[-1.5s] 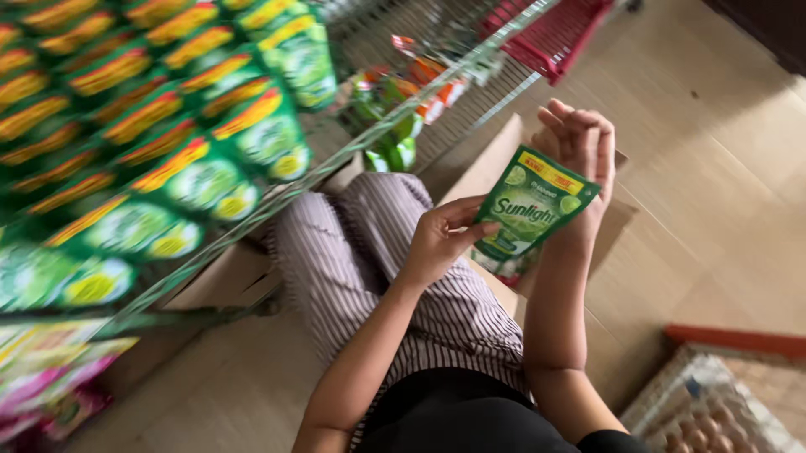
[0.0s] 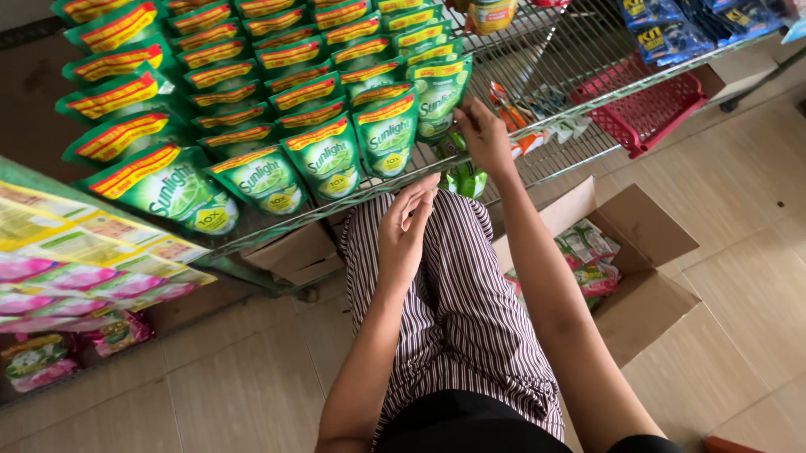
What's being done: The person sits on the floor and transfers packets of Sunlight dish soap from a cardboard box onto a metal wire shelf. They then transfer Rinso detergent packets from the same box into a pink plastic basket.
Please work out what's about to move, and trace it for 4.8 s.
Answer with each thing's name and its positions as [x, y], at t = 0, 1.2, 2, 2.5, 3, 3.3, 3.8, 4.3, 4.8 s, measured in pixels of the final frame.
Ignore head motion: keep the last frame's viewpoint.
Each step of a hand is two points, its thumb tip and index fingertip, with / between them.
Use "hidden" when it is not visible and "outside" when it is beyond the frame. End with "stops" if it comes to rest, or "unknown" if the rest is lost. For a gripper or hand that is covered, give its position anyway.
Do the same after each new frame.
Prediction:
green Sunlight dish soap pouch: [437, 96] [376, 79] stops
open cardboard box: [592, 268] [635, 208] [632, 207] [632, 206] [641, 205] [647, 200] [676, 187] [665, 190] [647, 211]
left hand: [429, 197]/[433, 179] [588, 197]/[612, 169] [592, 192]/[608, 167] [605, 192]/[614, 167] [593, 192]/[626, 158] [603, 181]/[639, 149] [644, 169]/[677, 133] [631, 166]/[669, 137] [600, 190]/[637, 167]
right hand: [457, 113]/[458, 114] [627, 254]/[672, 262] [653, 259]/[674, 264] [655, 260]/[670, 266] [669, 256]/[695, 259] [677, 250]/[706, 251] [712, 234]/[753, 234] [690, 234]/[732, 235] [669, 262]/[712, 245]

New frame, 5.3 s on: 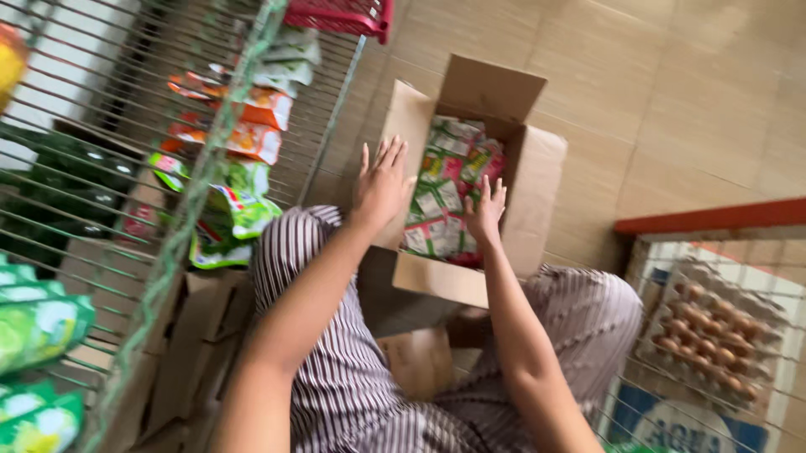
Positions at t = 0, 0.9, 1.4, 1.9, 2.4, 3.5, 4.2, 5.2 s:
open cardboard box: [463, 186] [468, 186] [468, 186] [468, 186] [467, 171] [479, 166] [470, 184] [477, 197]
pink plastic basket: [338, 15] outside [419, 33] [588, 139] [604, 145] [665, 151] [551, 167] [518, 181]
left hand: [410, 183]/[401, 146] [377, 78]/[342, 39] [402, 125]/[410, 81] [469, 196]/[450, 116] [413, 200]/[405, 177] [511, 181]/[505, 158] [465, 236]/[469, 230] [389, 211]/[392, 185]
right hand: [465, 197]/[486, 170] [355, 27]/outside [463, 119]/[456, 111] [605, 226]/[605, 216] [639, 234]/[634, 220] [672, 229]/[676, 217] [598, 251]/[589, 241] [540, 271]/[527, 239]

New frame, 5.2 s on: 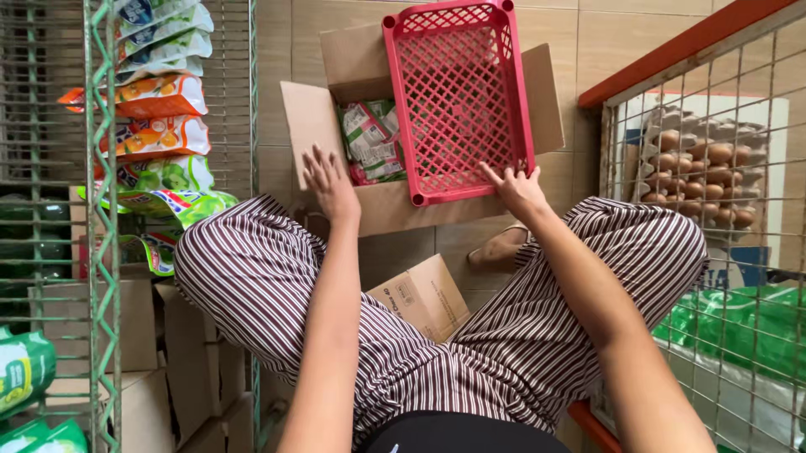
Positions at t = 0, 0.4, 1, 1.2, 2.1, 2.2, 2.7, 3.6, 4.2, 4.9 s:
pink plastic basket: [457, 103] [470, 96] [362, 120] [362, 118] [355, 116] stops
left hand: [338, 173]/[331, 145] [349, 180]/[330, 143] [373, 168]/[358, 133] [370, 166]/[356, 132] [423, 114]/[420, 92] [422, 113]/[417, 93] [399, 117]/[384, 74] [388, 102]/[378, 63] stops
right hand: [504, 186]/[482, 159] [510, 189]/[486, 165] [418, 210]/[404, 189] [418, 208]/[403, 189] [541, 178]/[567, 142] [542, 179]/[553, 141] [551, 120]/[564, 80] [469, 125]/[483, 96] [465, 113]/[469, 101] [469, 115]/[475, 101]

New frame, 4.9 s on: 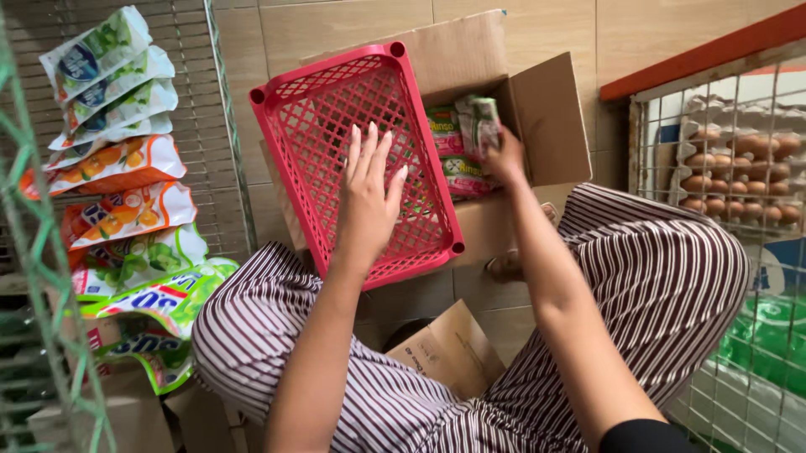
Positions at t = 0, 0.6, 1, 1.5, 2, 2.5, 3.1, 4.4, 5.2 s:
green and pink Rinso packet: [479, 126] [480, 206] [455, 228] [441, 227] [447, 225] [452, 224] [495, 179] [453, 227] [411, 192]
green and pink Rinso packet: hidden [449, 140] [422, 167] [403, 168] [385, 178] [399, 165] [415, 196] [417, 219] [209, 203]
green and pink Rinso packet: hidden [483, 266] [447, 285] [426, 282] [426, 282] [420, 273] [430, 259] [429, 258] [302, 254]
left hand: [403, 170]/[387, 131] [415, 228]/[409, 175] [420, 237]/[402, 192] [393, 215]/[396, 197] [390, 210]/[389, 196] [409, 200]/[409, 191] [417, 213]/[381, 165] [437, 224]/[424, 208] [193, 200]/[181, 188]
right hand: [483, 141]/[488, 125] [510, 206]/[494, 174] [469, 226]/[461, 195] [455, 220]/[447, 201] [461, 208]/[451, 208] [481, 198]/[473, 189] [524, 201]/[536, 188] [454, 238]/[458, 201] [434, 193]/[448, 193]

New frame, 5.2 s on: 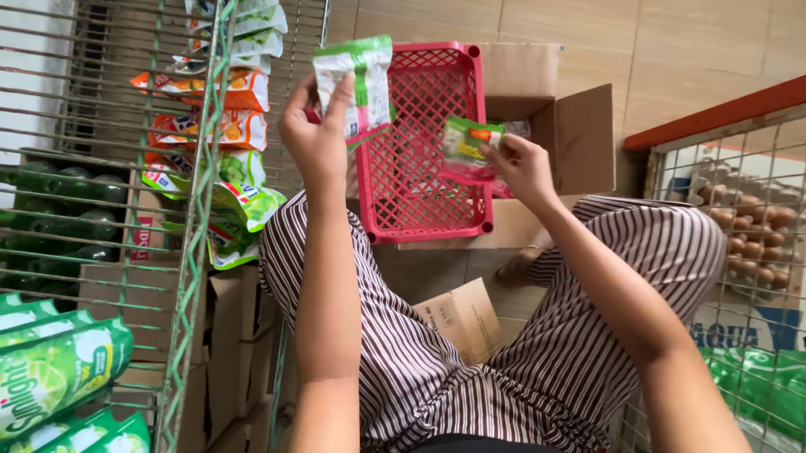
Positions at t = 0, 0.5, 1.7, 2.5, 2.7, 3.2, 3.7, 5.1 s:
green and pink Rinso packet: [470, 148] [459, 173] [449, 153] [403, 57] [411, 59] [407, 58] [408, 59] [400, 56]
green and pink Rinso packet: [354, 88] [322, 76] [312, 72] [314, 49] [340, 49] [317, 55] [315, 59] [448, 131]
green and pink Rinso packet: [395, 150] [336, 128] [326, 123] hidden hidden hidden hidden [409, 155]
left hand: [349, 80]/[339, 74] [313, 64]/[300, 51] [303, 63]/[298, 59] [306, 41]/[301, 42] [333, 41]/[324, 40] [309, 49]/[303, 49] [305, 51]/[302, 51] [416, 133]/[415, 113]
right hand: [487, 153]/[497, 158] [478, 178]/[485, 171] [469, 159]/[477, 157] [414, 67]/[418, 62] [416, 73]/[421, 68] [417, 76]/[428, 80] [421, 74]/[430, 77] [497, 138]/[485, 140]

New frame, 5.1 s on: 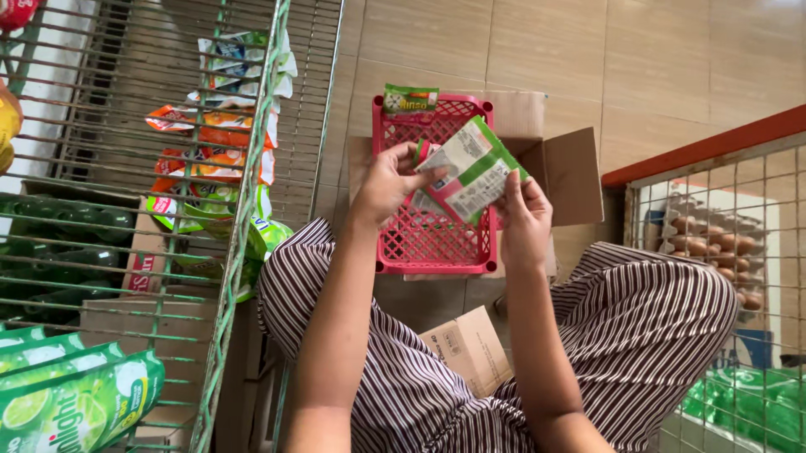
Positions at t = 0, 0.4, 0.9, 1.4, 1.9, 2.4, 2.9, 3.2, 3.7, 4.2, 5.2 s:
green and pink Rinso packet: [471, 170] [492, 154] [468, 183] [482, 199] [469, 177] [461, 154] [434, 133] [412, 104] [420, 105] stops
green and pink Rinso packet: [435, 191] [443, 185] [428, 177] [442, 184] [438, 167] [415, 131] [360, 101] [342, 85] [346, 85] stops
left hand: [443, 171]/[440, 153] [432, 154]/[437, 149] [415, 136]/[435, 142] [462, 177]/[461, 165] [455, 163]/[450, 152] [410, 128]/[408, 123] [349, 97]/[349, 95] [330, 88]/[334, 88] stops
right hand: [517, 177]/[505, 178] [545, 168]/[533, 172] [499, 191]/[501, 182] [498, 186]/[531, 149] [488, 165]/[516, 131] [489, 167]/[487, 165] [453, 135]/[452, 135] [429, 106]/[427, 110] [423, 113]/[437, 104] [419, 115]/[438, 108] [408, 124]/[440, 105]

